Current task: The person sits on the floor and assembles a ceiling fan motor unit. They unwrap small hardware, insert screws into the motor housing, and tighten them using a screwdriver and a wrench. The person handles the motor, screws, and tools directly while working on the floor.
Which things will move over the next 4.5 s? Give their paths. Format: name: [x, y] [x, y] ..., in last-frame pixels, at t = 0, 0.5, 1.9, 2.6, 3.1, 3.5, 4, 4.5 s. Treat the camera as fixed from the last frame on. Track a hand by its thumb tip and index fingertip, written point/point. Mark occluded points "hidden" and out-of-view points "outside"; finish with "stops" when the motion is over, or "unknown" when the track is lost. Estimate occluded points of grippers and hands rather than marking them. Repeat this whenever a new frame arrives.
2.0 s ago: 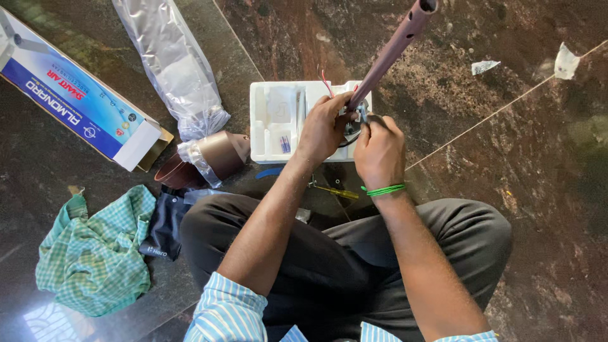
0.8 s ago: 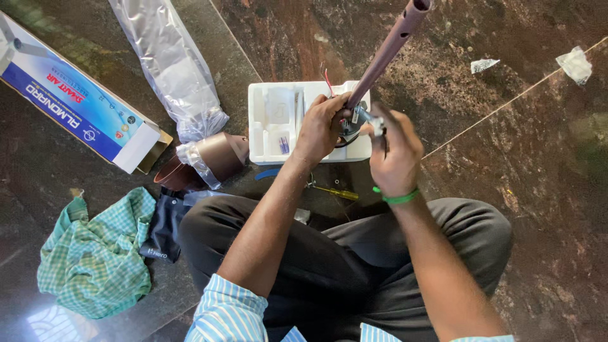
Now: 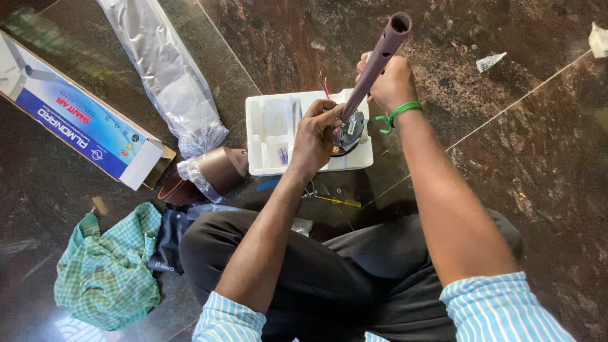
silver open-ended wrench: [364, 78] hidden [370, 126] [371, 93] [360, 72] [353, 95] [343, 127] [332, 166]
left hand: [326, 131]/[350, 101] [331, 128]/[348, 104] [343, 131]/[352, 106] [341, 127]/[350, 106] [336, 130]/[349, 102] [333, 134]/[348, 104] [336, 133]/[348, 102] [319, 151]/[321, 141]
right hand: [359, 64]/[361, 63] [371, 75]/[375, 76] [370, 132]/[385, 109] [377, 77]/[377, 73] [354, 49]/[356, 68] [352, 74]/[362, 84] [378, 69]/[379, 75] [326, 127]/[326, 136]

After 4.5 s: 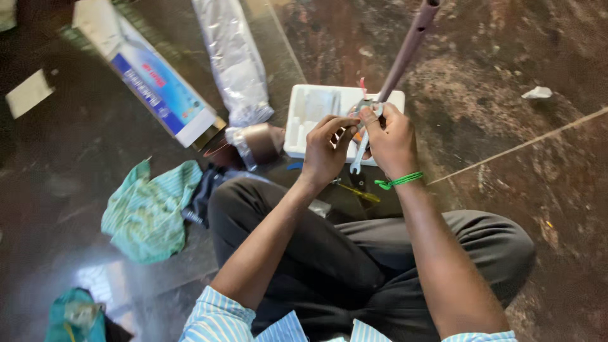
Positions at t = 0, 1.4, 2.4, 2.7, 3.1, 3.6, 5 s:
silver open-ended wrench: [363, 144] outside outside outside outside outside outside
left hand: [354, 129]/[357, 121] outside outside outside outside outside outside/[192, 324]
right hand: [364, 108]/[362, 117] outside outside outside outside outside [204, 321]/[200, 329]

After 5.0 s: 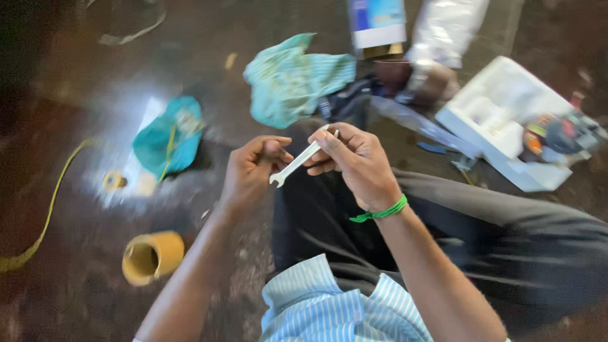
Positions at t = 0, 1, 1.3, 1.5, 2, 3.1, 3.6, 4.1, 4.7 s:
silver open-ended wrench: [302, 158] outside outside outside outside outside [601, 258] [599, 235] outside
left hand: [276, 145]/[289, 143] [599, 340]/outside outside outside outside outside outside [597, 220]/[595, 219] [599, 218]/[605, 192]
right hand: [322, 134]/[309, 141] outside outside outside outside outside outside [583, 253]/outside [605, 253]/[589, 247]

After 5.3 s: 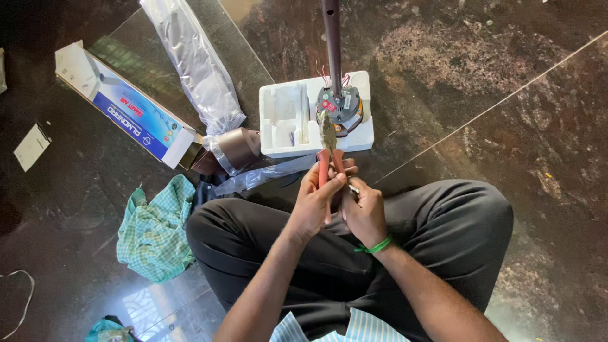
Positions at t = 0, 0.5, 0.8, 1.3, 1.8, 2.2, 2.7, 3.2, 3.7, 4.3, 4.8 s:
silver open-ended wrench: [352, 189] [354, 180] [352, 178] [351, 175] [350, 175] [352, 174] [351, 173] [389, 104] [370, 97] [374, 105] [378, 108]
red-handled pliers: [330, 160] [328, 142] [336, 135] [340, 131] [343, 130] [341, 129] [339, 126] [321, 123] [291, 106] [288, 105] [274, 106]
fan motor with brown downrod: [338, 106] [338, 106] [341, 105] [341, 106] [344, 105] [343, 106] [343, 105] [332, 102] [323, 102] [321, 102] [317, 102]
left hand: [340, 177]/[344, 159] [327, 161]/[328, 150] [328, 158]/[329, 153] [330, 152]/[329, 150] [331, 150]/[331, 149] [328, 149]/[321, 146] [329, 148]/[321, 145] [327, 150]/[323, 143] stops
right hand: [341, 182]/[336, 189] [331, 186]/[336, 183] [329, 182]/[331, 181] [332, 181]/[330, 179] [332, 182]/[329, 174] [335, 181]/[330, 175] [343, 183]/[333, 167] [403, 94]/[383, 100] [382, 90]/[368, 90] [370, 98]/[368, 109] [380, 82]/[374, 107]

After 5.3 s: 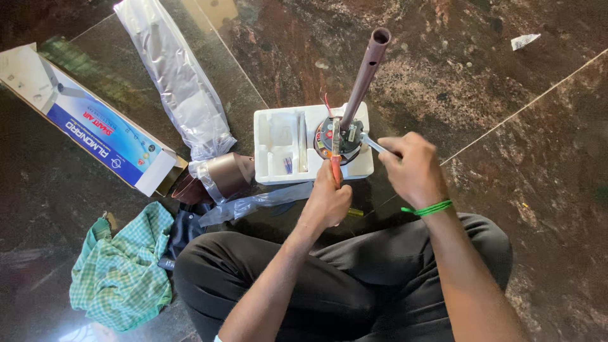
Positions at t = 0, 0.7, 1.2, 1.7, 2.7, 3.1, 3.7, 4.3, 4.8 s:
silver open-ended wrench: [380, 148] [377, 124] [373, 124] [372, 123] [366, 123] [363, 115] [361, 117] [359, 114] [355, 106]
left hand: [341, 186]/[338, 175] [343, 186]/[338, 176] [342, 185]/[339, 174] [343, 185]/[340, 172] [345, 185]/[341, 169] [345, 185]/[341, 164] [341, 186]/[338, 172] [345, 181]/[325, 158] [342, 185]/[336, 161]
right hand: [382, 150]/[382, 138] [382, 113]/[390, 106] [378, 112]/[385, 104] [375, 111]/[384, 102] [362, 117]/[370, 111] [363, 110]/[374, 105] [367, 103]/[362, 100] [354, 115]/[362, 96] [361, 96]/[362, 96]

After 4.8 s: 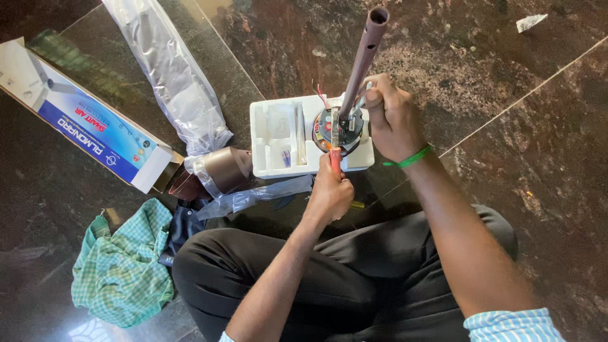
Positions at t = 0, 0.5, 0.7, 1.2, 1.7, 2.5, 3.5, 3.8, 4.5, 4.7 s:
silver open-ended wrench: [360, 101] [357, 86] hidden hidden hidden [376, 107] [361, 106] [363, 106] [358, 95] [354, 102]
right hand: [368, 90]/[366, 89] [367, 58]/[358, 68] [357, 52]/[356, 60] [349, 86]/[352, 87] [368, 92]/[373, 85] [380, 88]/[387, 90] [372, 80]/[367, 101] [374, 74]/[370, 88] [366, 52]/[368, 70] [359, 63]/[363, 66]

